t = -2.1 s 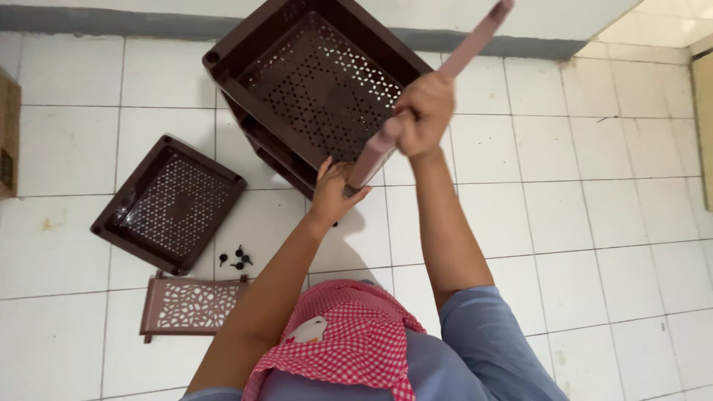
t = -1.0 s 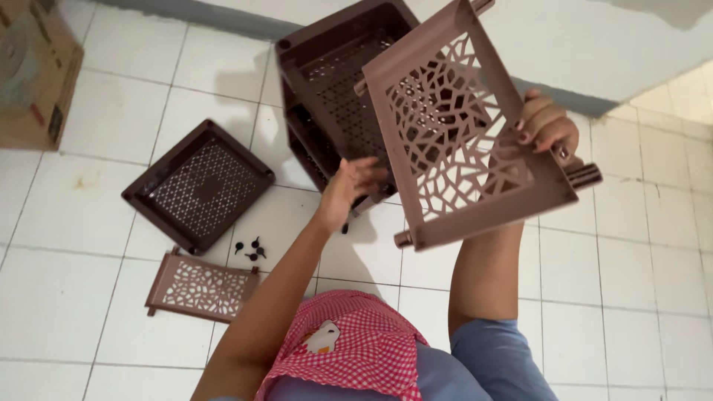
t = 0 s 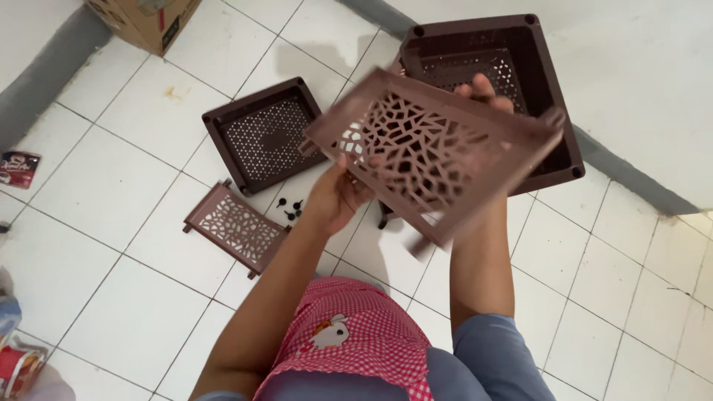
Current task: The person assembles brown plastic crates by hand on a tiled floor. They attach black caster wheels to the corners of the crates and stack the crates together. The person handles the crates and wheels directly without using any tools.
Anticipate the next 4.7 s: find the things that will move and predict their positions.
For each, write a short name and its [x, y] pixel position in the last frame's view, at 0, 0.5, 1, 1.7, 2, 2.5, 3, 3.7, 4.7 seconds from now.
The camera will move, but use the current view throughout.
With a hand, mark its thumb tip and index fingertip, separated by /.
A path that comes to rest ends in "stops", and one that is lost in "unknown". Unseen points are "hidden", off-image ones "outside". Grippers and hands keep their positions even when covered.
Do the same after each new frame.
pinkish-brown lattice side panel: [429, 154] [397, 137] [351, 175] [241, 228] [238, 239] [232, 242] [215, 235] [236, 204] [236, 204]
dark brown perforated crate tray: [501, 84] [501, 84] [501, 84] [501, 84] [501, 84] [501, 84] [501, 84] [501, 84] [491, 111]
pinkish-brown lattice side panel: hidden hidden hidden hidden hidden hidden hidden [440, 149] [497, 199]
brown wheeled crate rack: [380, 143] [380, 143] [380, 143] [380, 143] [380, 143] [380, 143] [380, 143] [380, 143] [383, 166]
left hand: [341, 159]/[364, 154] [320, 156]/[347, 172] [310, 197]/[309, 183] [255, 262]/[227, 250] [251, 273]/[222, 264] [234, 279]/[210, 261] [234, 271]/[211, 259] [352, 192]/[351, 168] [435, 205]/[434, 191]
right hand: [534, 120]/[493, 105] [435, 98]/[430, 105] [388, 191]/[385, 173] [329, 201]/[311, 212] [295, 242]/[301, 233] [287, 248]/[298, 230] [269, 261]/[276, 249] [361, 182]/[365, 164] [429, 174]/[444, 183]

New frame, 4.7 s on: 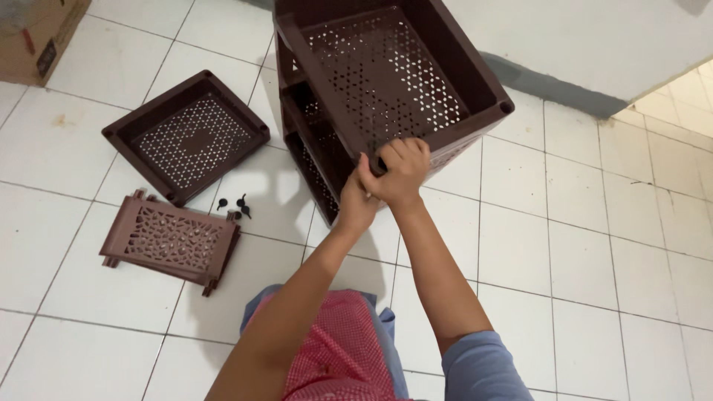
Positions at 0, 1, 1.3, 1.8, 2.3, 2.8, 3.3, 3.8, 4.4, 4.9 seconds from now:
dark brown perforated crate tray: [384, 78] [342, 83] [339, 102] [384, 105] [400, 115] [393, 107] [400, 111] [390, 119] [378, 187] [374, 191]
pinkish-brown lattice side panel: [440, 162] [347, 202] [312, 208] [315, 180] [326, 170] [309, 183] [314, 182] [316, 216] stops
brown wheeled crate rack: [317, 156] [337, 229] [314, 236] [320, 215] [322, 216] [375, 210] [376, 214] [390, 239] stops
left hand: [382, 183]/[377, 168] [377, 202]/[307, 186] [417, 202]/[347, 195] [410, 219]/[365, 179] [407, 215]/[356, 170] [315, 184]/[299, 132] [316, 186]/[306, 138] [331, 74]/[306, 63] [326, 112]/[308, 103] [327, 117]/[302, 95]
right hand: [363, 155]/[381, 160] [396, 182]/[407, 151] [386, 220]/[384, 180] [371, 205]/[384, 174] [387, 210]/[411, 203] [425, 189]/[451, 156] [428, 189]/[458, 164] [488, 89]/[509, 86] [476, 132]/[482, 121] [473, 136]/[478, 132]

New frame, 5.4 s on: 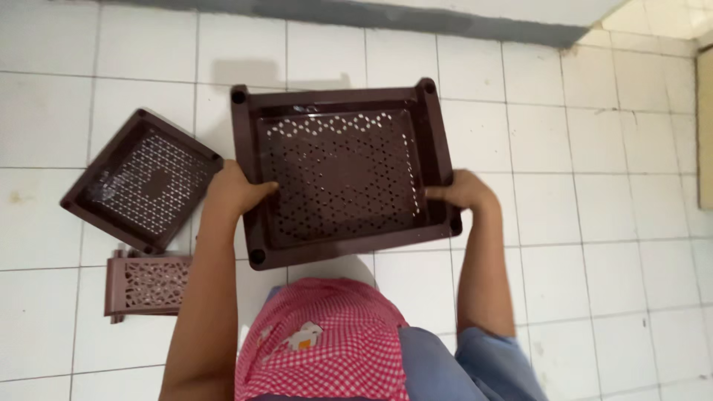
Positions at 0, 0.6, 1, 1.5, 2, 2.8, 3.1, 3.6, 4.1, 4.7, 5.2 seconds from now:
dark brown perforated crate tray: [343, 176] [347, 180] [348, 170] [349, 149] [193, 112] [124, 204] [132, 197] [134, 186] [136, 184] [94, 190] [94, 190]
pinkish-brown lattice side panel: [293, 157] [293, 157] [293, 157] [293, 157] [293, 157] [293, 157] [293, 157] [293, 157] [293, 157] [293, 157] [256, 148]
left hand: [273, 187]/[236, 170] [267, 180]/[242, 169] [257, 176]/[238, 165] [264, 161]/[230, 127] [110, 239]/[75, 209] [127, 288]/[93, 293] [137, 256]/[105, 270] [148, 252]/[139, 259] [155, 243]/[148, 242] [149, 215]/[137, 199] [239, 185]/[238, 167]
right hand: [424, 196]/[438, 187] [441, 202]/[444, 178] [443, 197]/[451, 168] [449, 191]/[451, 159] [334, 117]/[326, 80] [176, 222]/[188, 229] [184, 211]/[190, 215] [190, 199]/[197, 204] [193, 199]/[199, 203] [161, 176]/[154, 170] [224, 167]/[253, 131]

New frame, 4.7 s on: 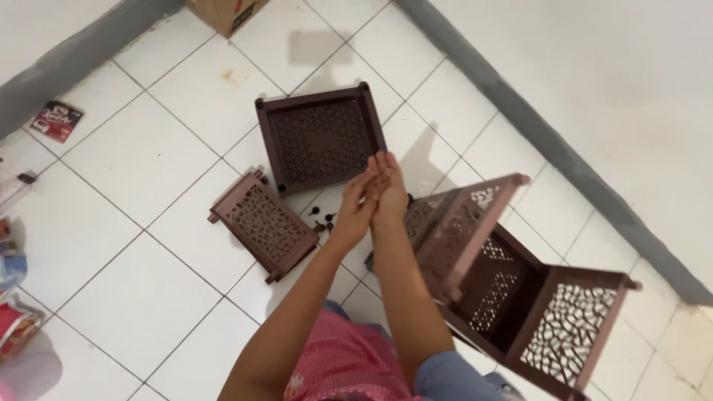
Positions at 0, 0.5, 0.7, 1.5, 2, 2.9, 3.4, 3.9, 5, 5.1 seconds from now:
pinkish-brown lattice side panel: [468, 236] [464, 198] [454, 212] [476, 204] [456, 206] [324, 214] [268, 234] [263, 221] [267, 196] [267, 196]
brown wheeled crate rack: [485, 290] [485, 290] [485, 290] [509, 250] [500, 251] [469, 258] stops
left hand: [373, 193]/[373, 173] [438, 220]/[442, 203] [437, 231]/[444, 227] [440, 279]/[427, 238] [432, 278]/[417, 240] [308, 235]/[322, 230] [271, 265]/[269, 259] [265, 248]/[259, 245] [388, 249]/[390, 229] [424, 264]/[429, 244]
right hand: [396, 167]/[389, 155] [451, 204]/[490, 194] [451, 221]/[463, 206] [453, 277]/[462, 241] [428, 268]/[431, 262] [365, 277]/[347, 256] [331, 244]/[316, 253] [303, 246]/[306, 242] [397, 245]/[403, 224] [433, 260]/[443, 241]

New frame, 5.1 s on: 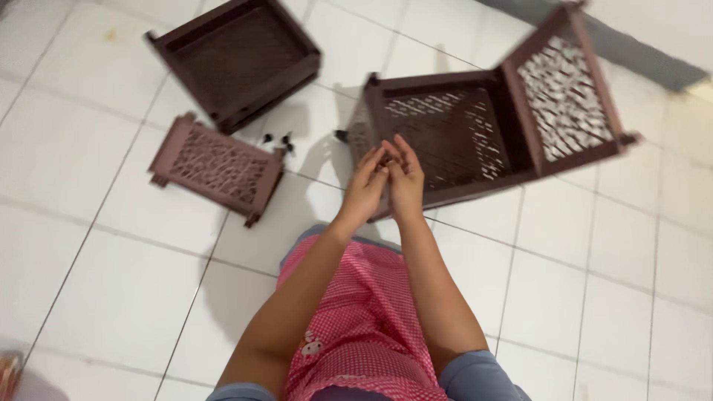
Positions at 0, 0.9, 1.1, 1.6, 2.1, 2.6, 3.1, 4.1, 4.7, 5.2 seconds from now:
pinkish-brown lattice side panel: [563, 95] [558, 108] [559, 114] [551, 122] [549, 122] [555, 128] [580, 129] [314, 110] [249, 200] [250, 200]
brown wheeled crate rack: [446, 139] [437, 144] [436, 143] [427, 142] [428, 142] [437, 155] stops
left hand: [384, 168]/[383, 146] [512, 207]/[513, 173] [510, 203]/[507, 176] [504, 197]/[504, 167] [498, 198]/[502, 174] [597, 131]/[565, 143] [639, 142]/[618, 134] [333, 182]/[294, 164] [256, 232]/[228, 226] [259, 234]/[238, 225]
right hand: [391, 161]/[396, 137] [539, 179]/[548, 174] [539, 184]/[544, 183] [527, 190]/[530, 184] [526, 191]/[537, 180] [517, 195]/[535, 181] [512, 188]/[527, 180] [373, 188]/[366, 170] [313, 219]/[310, 220] [299, 219]/[299, 220]

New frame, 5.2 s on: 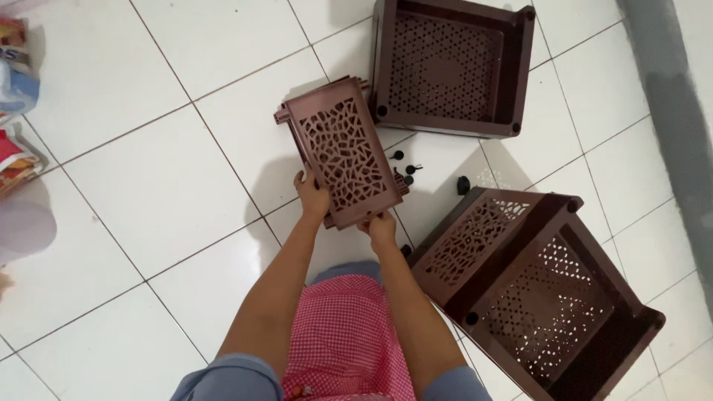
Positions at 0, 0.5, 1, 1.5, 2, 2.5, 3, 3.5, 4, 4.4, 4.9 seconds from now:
pinkish-brown lattice side panel: [343, 153] [344, 140] [365, 117] stops
brown wheeled crate rack: [540, 295] [540, 295] [540, 295] [592, 318] [599, 329] [599, 330] [607, 344] [578, 316] [591, 317] [577, 289] [585, 288]
left hand: [321, 186]/[311, 162] [341, 180]/[319, 160] [458, 273]/[466, 244] [475, 299]/[498, 269] [490, 323]/[504, 273] [484, 314]/[497, 271] [479, 314]/[510, 275] [466, 296]/[450, 258] [515, 344]/[504, 317] [515, 271]/[490, 244] [482, 330]/[486, 319]
right hand: [368, 208]/[366, 208] [375, 207]/[381, 199] [475, 232]/[479, 216] [497, 316]/[516, 309] [496, 327]/[510, 321] [492, 322]/[513, 335] [503, 322]/[522, 339] [567, 387]/[592, 394] [536, 378]/[559, 365] [513, 372]/[551, 354] [498, 348]/[524, 341]

